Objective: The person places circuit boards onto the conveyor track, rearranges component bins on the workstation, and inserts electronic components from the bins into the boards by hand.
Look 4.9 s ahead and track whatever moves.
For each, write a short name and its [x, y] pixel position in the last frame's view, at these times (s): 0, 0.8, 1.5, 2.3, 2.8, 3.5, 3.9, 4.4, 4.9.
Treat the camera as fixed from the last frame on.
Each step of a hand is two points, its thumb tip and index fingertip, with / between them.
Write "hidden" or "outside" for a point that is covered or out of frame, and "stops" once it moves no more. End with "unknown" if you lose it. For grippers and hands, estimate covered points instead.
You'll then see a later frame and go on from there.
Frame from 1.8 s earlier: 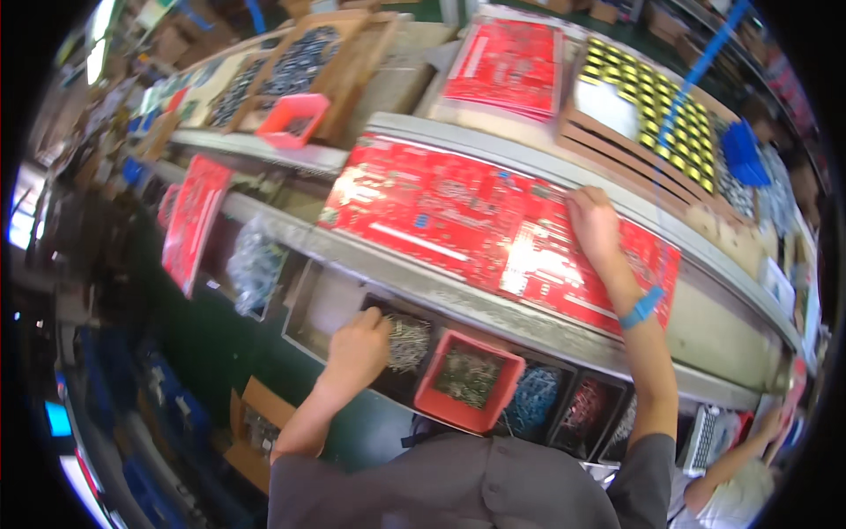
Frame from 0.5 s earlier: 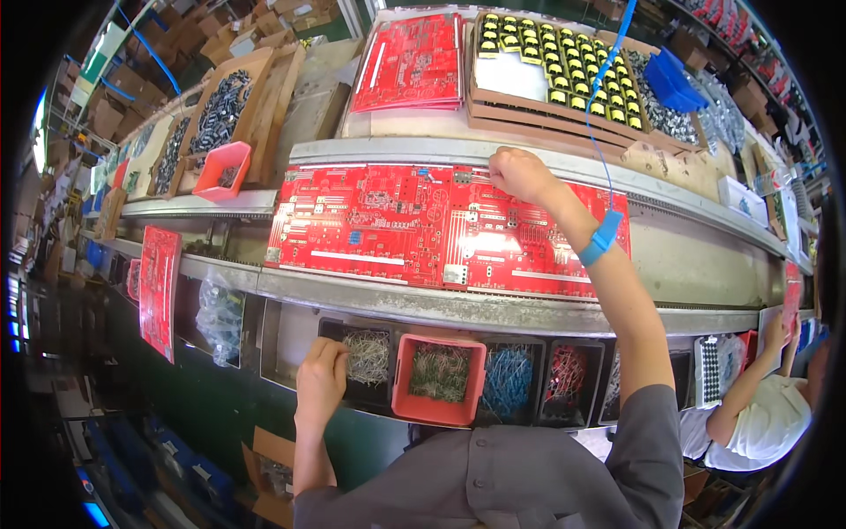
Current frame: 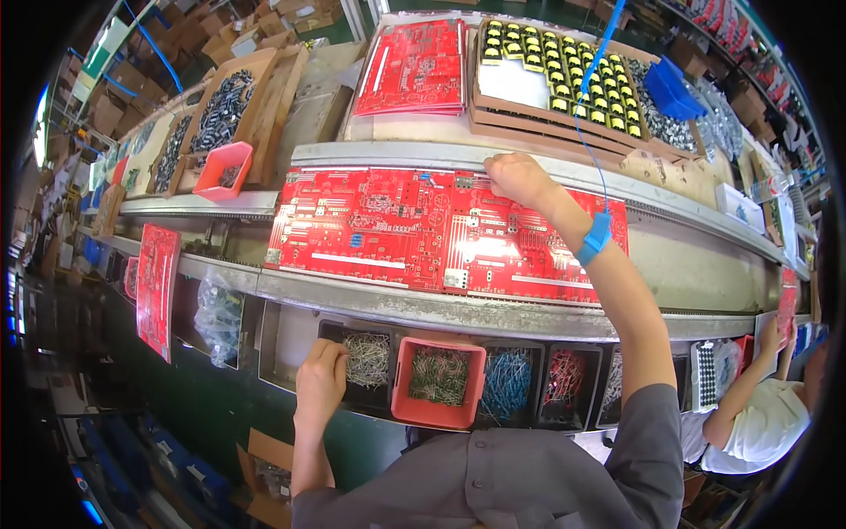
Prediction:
silver jumper wire: [349, 350] [339, 337] [483, 179] [487, 181] [475, 178] [476, 180] hidden hidden hidden
silver jumper wire: hidden hidden hidden hidden hidden [530, 254] [518, 184] [512, 184] [522, 186]
left hand: [339, 356]/[342, 353] [327, 343]/[331, 340] [469, 185]/[475, 179] [475, 186]/[481, 180] [456, 181]/[465, 173] [458, 197]/[472, 179] [385, 310]/[387, 301] [366, 374]/[366, 357] [356, 371]/[357, 368]
right hand: [495, 180]/[495, 174] [500, 211]/[487, 190] [343, 382]/[338, 374] [342, 391]/[333, 388] [358, 409]/[357, 400] [546, 262]/[539, 256] [535, 188]/[527, 184] [530, 191]/[519, 185] [544, 204]/[533, 189]

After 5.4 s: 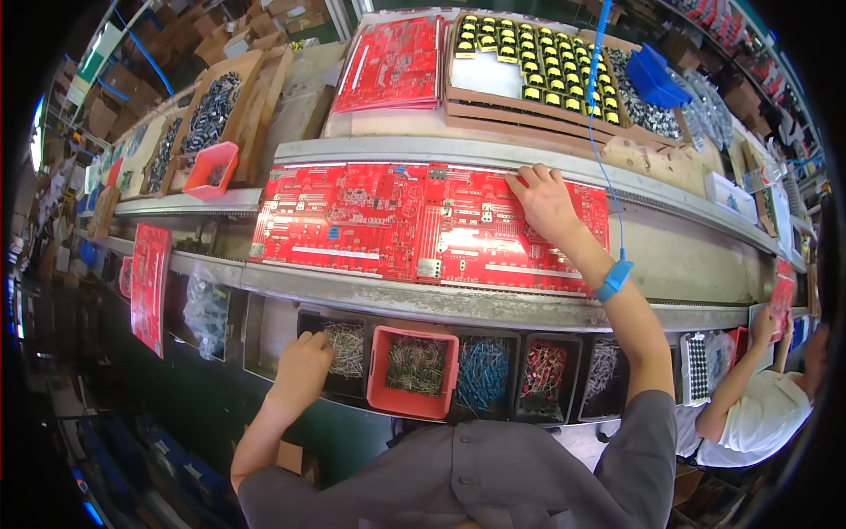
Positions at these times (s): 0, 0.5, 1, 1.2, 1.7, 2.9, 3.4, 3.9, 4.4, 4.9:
silver jumper wire: hidden [342, 274] [457, 175] [460, 176] [463, 174] [457, 174] hidden hidden hidden hidden
silver jumper wire: hidden hidden hidden hidden hidden hidden [479, 259] [497, 175] [491, 177] [498, 180]
left hand: [322, 363]/[326, 362] [336, 287]/[338, 283] [446, 182]/[448, 177] [446, 181]/[451, 176] [448, 179]/[454, 174] [438, 191]/[444, 175] [406, 242]/[407, 229] [350, 378]/[345, 349] [341, 358]/[340, 353] [340, 358]/[337, 352]
right hand: [527, 196]/[512, 174] [367, 375]/[363, 368] [326, 368]/[320, 364] [327, 377]/[321, 374] [331, 394]/[330, 392] [375, 363]/[376, 354] [493, 275]/[490, 265] [506, 183]/[506, 178] [504, 181]/[499, 176] [523, 196]/[506, 182]

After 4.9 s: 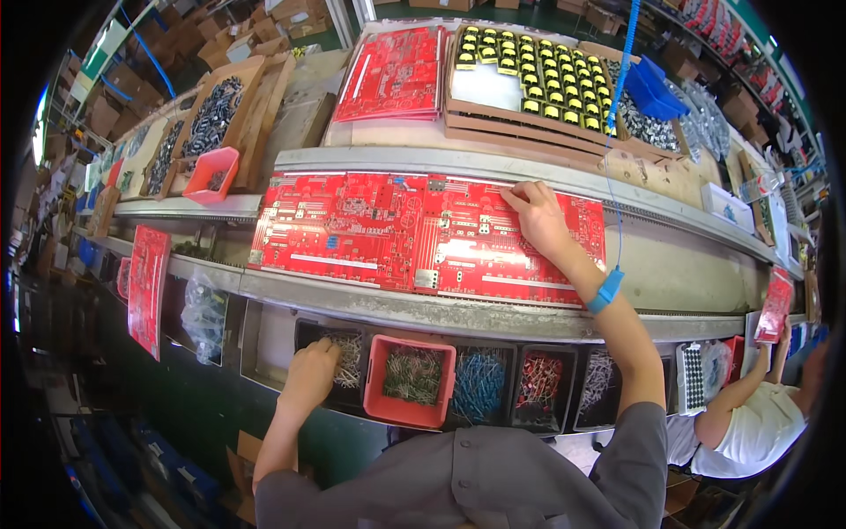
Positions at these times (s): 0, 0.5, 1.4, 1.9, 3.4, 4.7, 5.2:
silver jumper wire: hidden hidden [373, 340] [459, 200] hidden hidden hidden
silver jumper wire: hidden hidden hidden hidden [336, 358] [400, 347] [489, 280]
left hand: [337, 366]/[334, 360] [332, 366]/[331, 361] [367, 349]/[367, 340] [345, 378]/[339, 364] [332, 360]/[331, 358] [363, 363]/[358, 350] [357, 362]/[356, 358]
right hand: [521, 207]/[505, 194] [526, 214]/[506, 188] [398, 353]/[384, 341] [472, 202]/[470, 198] [433, 274]/[416, 258] [417, 355]/[411, 347] [505, 283]/[498, 277]

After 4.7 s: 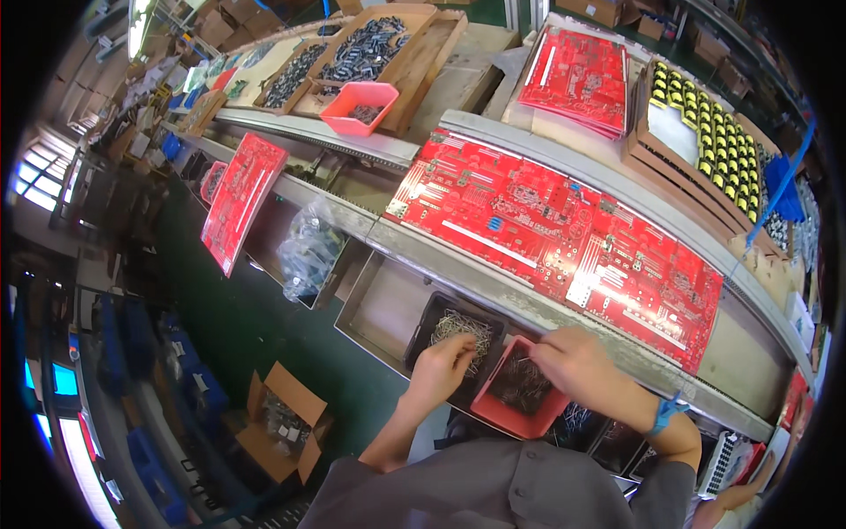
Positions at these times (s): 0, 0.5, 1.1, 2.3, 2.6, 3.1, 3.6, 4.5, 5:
silver jumper wire: [527, 352] [621, 313] [643, 265] [615, 237] hidden hidden hidden hidden hidden
silver jumper wire: hidden hidden hidden [453, 347] [456, 346] [489, 364] [595, 315] [622, 252] [614, 240]
left hand: [471, 353]/[472, 338] [467, 350]/[469, 346] [447, 346]/[451, 347] [440, 341]/[445, 335] [444, 345]/[451, 339] [479, 367]/[483, 357] [471, 363]/[476, 342] [460, 352]/[462, 344] [458, 352]/[459, 349]
right hand: [540, 365]/[539, 356] [632, 321]/[630, 314] [653, 273]/[652, 265] [627, 259]/[622, 243] [594, 284]/[591, 258] [509, 378]/[510, 366] [608, 323]/[607, 316] [632, 261]/[633, 255] [623, 252]/[620, 245]

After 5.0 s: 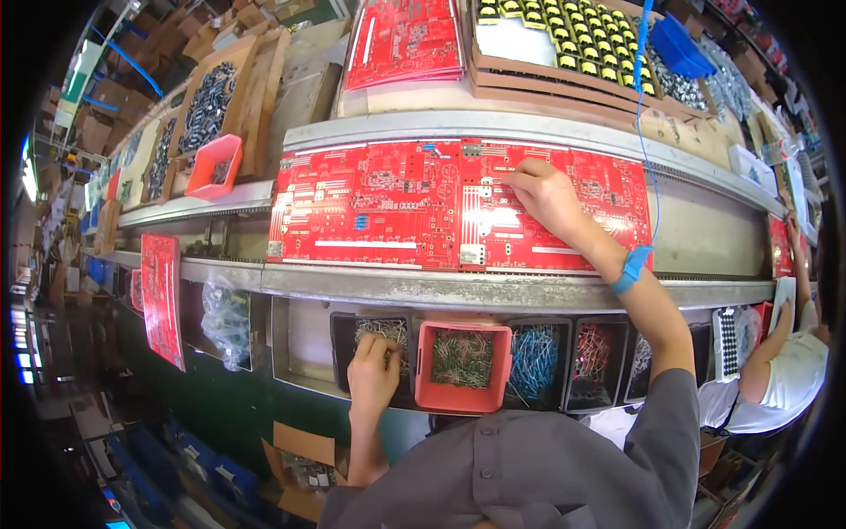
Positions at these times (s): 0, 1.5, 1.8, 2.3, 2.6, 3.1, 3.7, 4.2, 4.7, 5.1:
silver jumper wire: hidden [372, 352] [374, 355] [373, 356] [359, 358] [357, 354] [523, 221] [537, 175] stops
left hand: [395, 353]/[392, 351] [372, 360]/[371, 350] [373, 361]/[366, 351] [374, 361]/[370, 360] [361, 362]/[360, 362] [353, 364]/[355, 363] [385, 361]/[379, 346] [382, 355]/[380, 351] [370, 351]/[367, 340] [369, 355]/[369, 341]
right hand: [515, 187]/[508, 181] [394, 360]/[394, 353] [390, 360]/[395, 355] [389, 363]/[389, 355] [375, 365]/[376, 359] [381, 362]/[381, 358] [537, 228]/[529, 221] [551, 183]/[546, 177] [558, 188]/[548, 177] [566, 201]/[550, 181]

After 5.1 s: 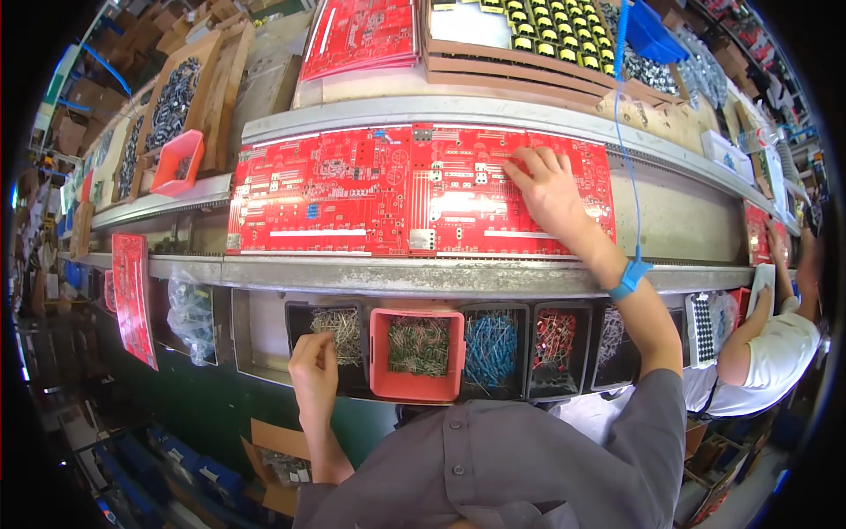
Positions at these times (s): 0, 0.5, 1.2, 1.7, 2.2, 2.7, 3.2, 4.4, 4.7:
silver jumper wire: [333, 337] [360, 349] [436, 334] [508, 232] [517, 227] [528, 216] [541, 221] [524, 181] [503, 171]
left hand: [328, 346]/[327, 331] [347, 352]/[340, 346] [416, 352]/[405, 344] [362, 343]/[354, 323] [365, 338]/[357, 320] [368, 339]/[360, 321] [373, 344]/[369, 331] [346, 353]/[348, 340] [350, 355]/[348, 340]
right hand: [523, 185]/[506, 165] [396, 353]/[370, 337] [459, 326]/[449, 322] [522, 237]/[517, 230] [532, 230]/[527, 224] [539, 224]/[536, 217] [546, 228]/[542, 222] [538, 188]/[532, 178] [519, 175]/[512, 168]

